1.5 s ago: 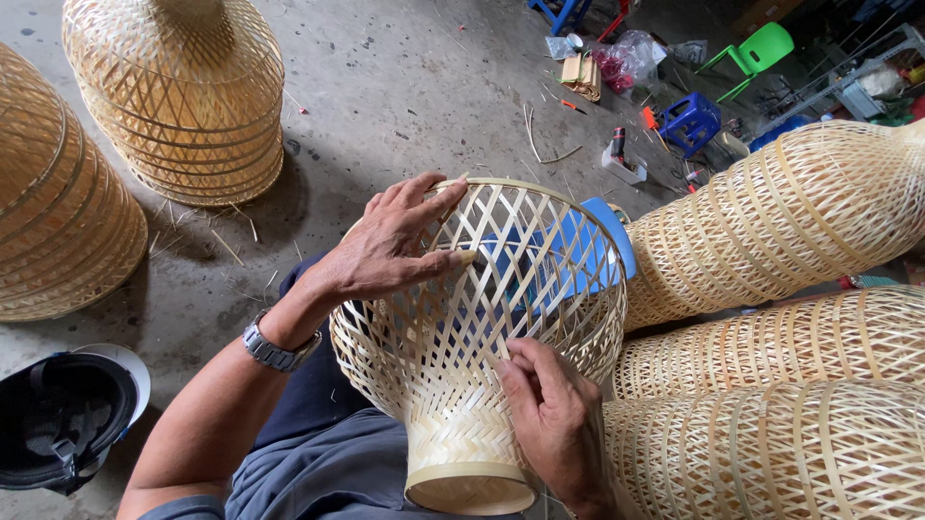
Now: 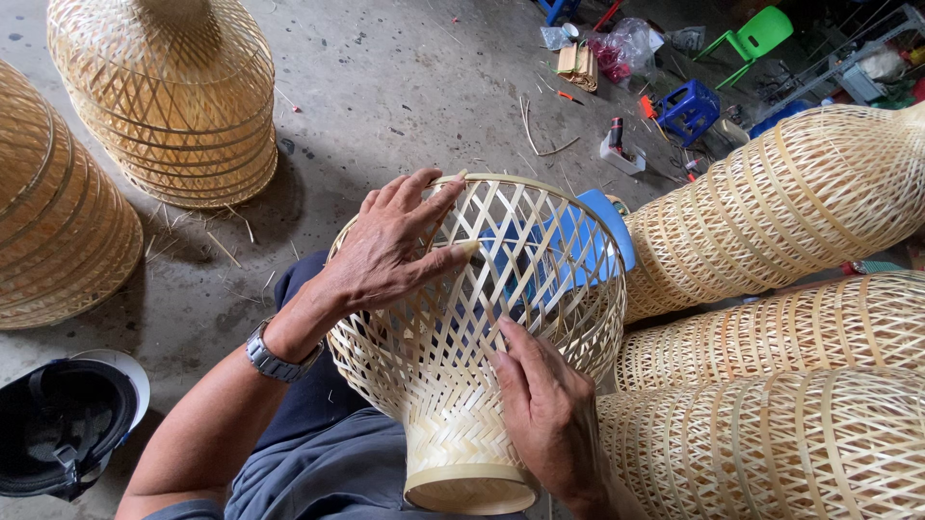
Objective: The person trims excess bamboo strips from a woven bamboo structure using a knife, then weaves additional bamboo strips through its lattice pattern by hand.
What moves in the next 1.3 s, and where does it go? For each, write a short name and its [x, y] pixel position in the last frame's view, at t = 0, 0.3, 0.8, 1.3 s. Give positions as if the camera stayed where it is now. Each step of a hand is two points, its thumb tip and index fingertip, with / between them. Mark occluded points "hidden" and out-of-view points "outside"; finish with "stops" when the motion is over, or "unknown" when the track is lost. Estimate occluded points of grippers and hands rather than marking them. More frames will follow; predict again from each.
left hand: [466, 256]/[459, 177] [469, 255]/[464, 179] [445, 242]/[462, 185] [447, 239]/[461, 182]
right hand: [497, 361]/[506, 322] [486, 353]/[509, 307] [448, 332]/[467, 272] [443, 330]/[464, 265]

